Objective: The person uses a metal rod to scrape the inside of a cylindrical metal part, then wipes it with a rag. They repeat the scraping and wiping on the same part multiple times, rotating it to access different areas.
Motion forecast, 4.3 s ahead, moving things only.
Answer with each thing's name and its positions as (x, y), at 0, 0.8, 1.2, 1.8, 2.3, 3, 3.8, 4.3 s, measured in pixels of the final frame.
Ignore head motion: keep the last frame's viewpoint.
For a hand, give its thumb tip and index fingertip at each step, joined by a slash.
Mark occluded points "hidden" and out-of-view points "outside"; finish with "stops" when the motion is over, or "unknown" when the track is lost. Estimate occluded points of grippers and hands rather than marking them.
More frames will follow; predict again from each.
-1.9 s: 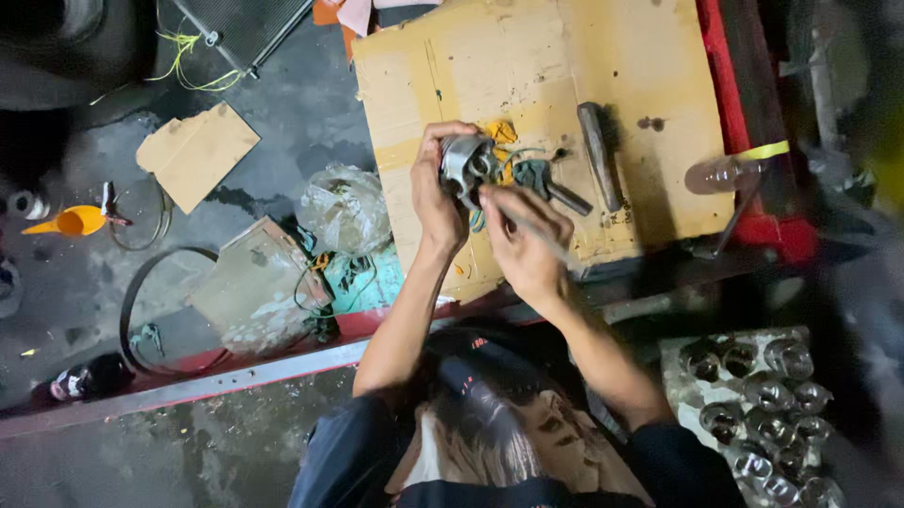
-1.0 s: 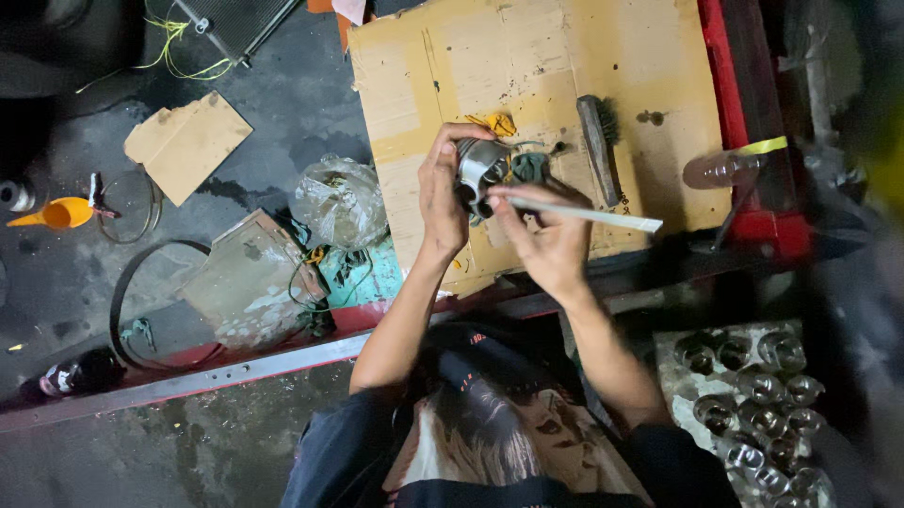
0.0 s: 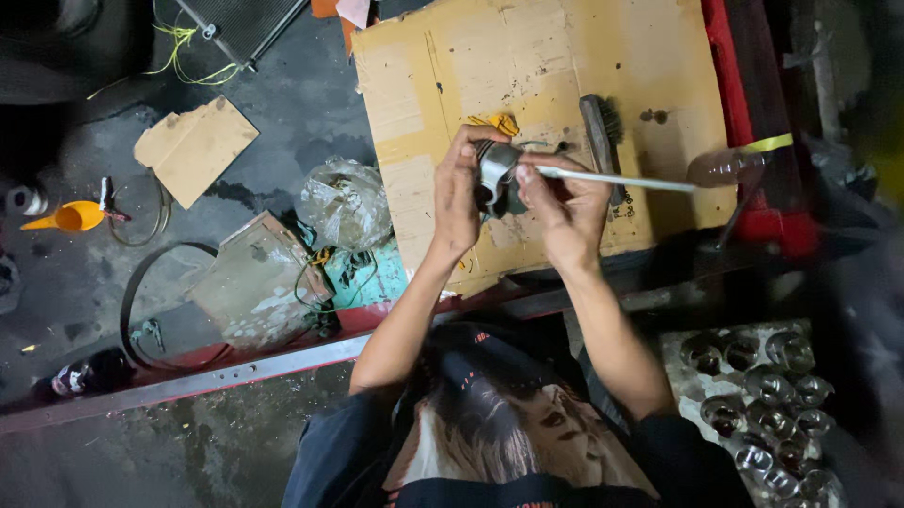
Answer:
metal piston: (496, 174) (477, 169) (485, 176) (492, 175) (490, 175) (486, 185) (494, 183) (497, 183)
thin metal rod: (607, 178) (557, 224) (573, 203) (586, 198) (579, 205) (683, 204) (595, 234) (586, 220)
right hand: (523, 177)/(521, 165) (496, 192)/(496, 182) (502, 184)/(505, 171) (508, 179)/(516, 165) (503, 184)/(507, 171) (587, 175)/(600, 157) (537, 184)/(543, 176) (514, 190)/(517, 180)

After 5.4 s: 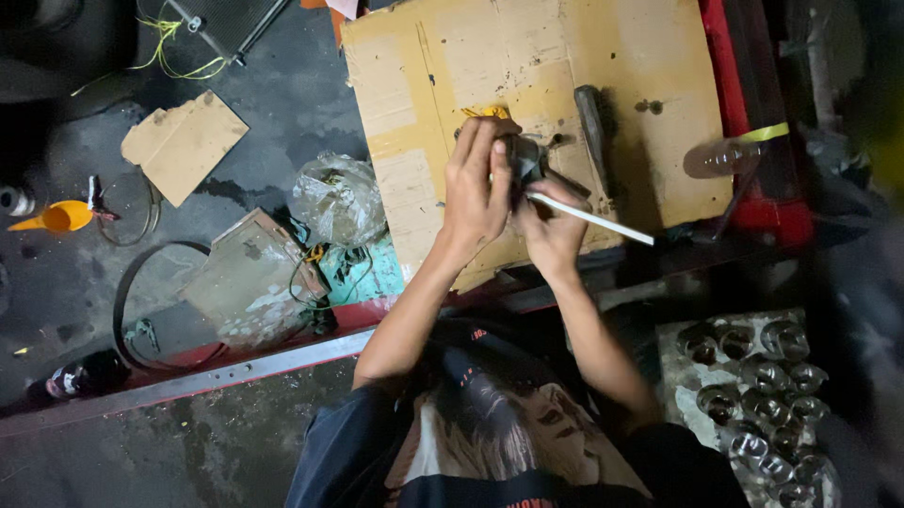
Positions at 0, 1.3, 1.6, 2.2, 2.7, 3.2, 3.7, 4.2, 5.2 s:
metal piston: (520, 165) (503, 155) (492, 165) (501, 189) (477, 196) (486, 202) (488, 202) (495, 207) (497, 216)
thin metal rod: (586, 217) (566, 125) stops
dark green rag: (530, 158) (530, 158) (541, 161) (548, 185) (500, 195) (471, 244) (472, 252) (489, 247) (498, 243)
left hand: (497, 144)/(508, 127) (473, 124)/(501, 118) (461, 131)/(491, 126) (471, 163)/(506, 156) (442, 171)/(482, 163) (445, 182)/(489, 171) (451, 180)/(491, 171) (471, 187)/(494, 176) (478, 182)/(505, 184)
right hand: (524, 195)/(526, 184) (512, 191)/(524, 173) (506, 197)/(520, 189) (546, 206)/(548, 194) (507, 235)/(492, 210) (507, 242)/(492, 215) (501, 233)/(487, 211) (531, 236)/(523, 226) (548, 233)/(524, 206)

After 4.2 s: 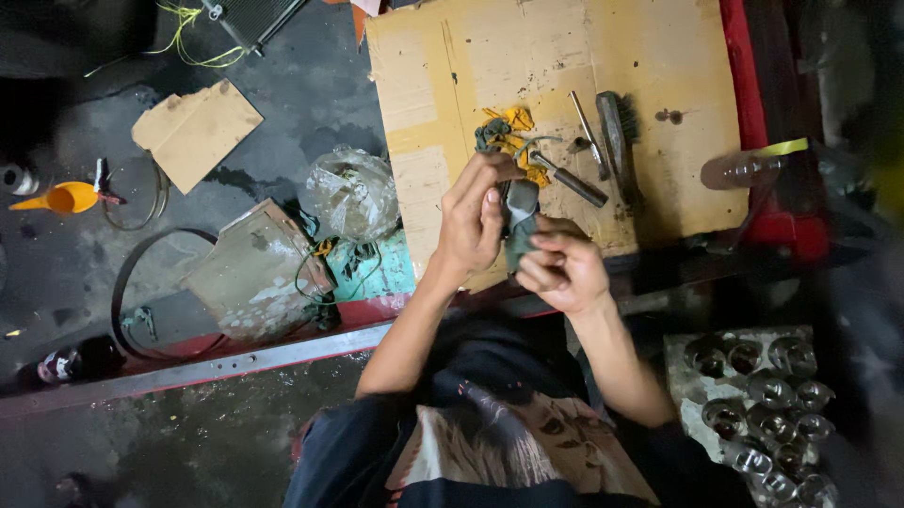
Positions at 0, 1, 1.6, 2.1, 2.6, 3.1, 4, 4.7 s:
metal piston: (518, 205) (514, 216) (494, 216) (508, 205) (530, 234) (548, 230) (547, 231) (537, 225)
dark green rag: (521, 240) (524, 240) (521, 192) (561, 213) (565, 212) (587, 213) (568, 262) (560, 233)
left hand: (496, 183)/(518, 174) (497, 181)/(523, 185) (477, 172)/(505, 168) (483, 166)/(513, 173) (527, 195)/(542, 211) (531, 191)/(545, 194) (543, 211)/(554, 200) (524, 189)/(545, 194)
right hand: (547, 238)/(540, 227) (564, 236)/(541, 208) (530, 229)/(509, 206) (557, 210)/(553, 199) (553, 218)/(570, 190) (567, 217)/(572, 187) (560, 231)/(565, 214) (546, 225)/(556, 209)

